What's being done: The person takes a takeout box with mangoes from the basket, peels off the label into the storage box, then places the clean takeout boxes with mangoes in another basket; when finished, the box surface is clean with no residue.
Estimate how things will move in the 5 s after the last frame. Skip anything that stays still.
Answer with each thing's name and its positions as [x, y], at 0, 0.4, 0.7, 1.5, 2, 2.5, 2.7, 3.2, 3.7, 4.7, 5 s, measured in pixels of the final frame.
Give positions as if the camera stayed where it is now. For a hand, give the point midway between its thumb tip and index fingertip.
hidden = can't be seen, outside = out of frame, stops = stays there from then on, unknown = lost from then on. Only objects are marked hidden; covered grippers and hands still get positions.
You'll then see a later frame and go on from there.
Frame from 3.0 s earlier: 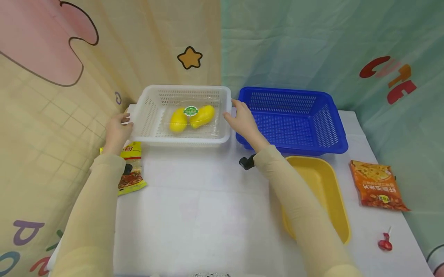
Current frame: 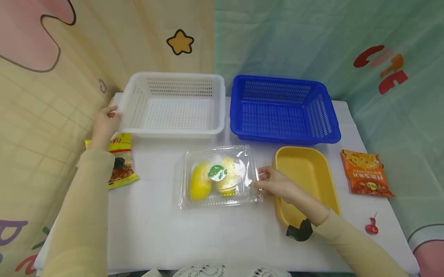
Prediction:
round green and white sticker label: [217, 173] [220, 167] [220, 168] [220, 168] [220, 168] [220, 170] [220, 171] [220, 171] [223, 163] [293, 175] [292, 177]
left hand: [115, 109] [114, 109] [135, 119] [188, 165] stops
right hand: [255, 180] [256, 179] [256, 178] [255, 177] [219, 157] [209, 167] [210, 168] [210, 168] [221, 159] [295, 171] [294, 172]

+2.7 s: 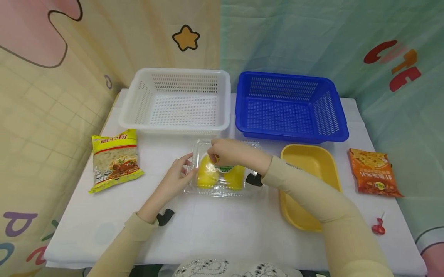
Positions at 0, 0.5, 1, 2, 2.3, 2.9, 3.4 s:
round green and white sticker label: [224, 168] [224, 168] [227, 161] [299, 173] stops
right hand: [214, 165] [214, 165] [226, 156] [300, 169] [299, 170] [312, 149] unknown

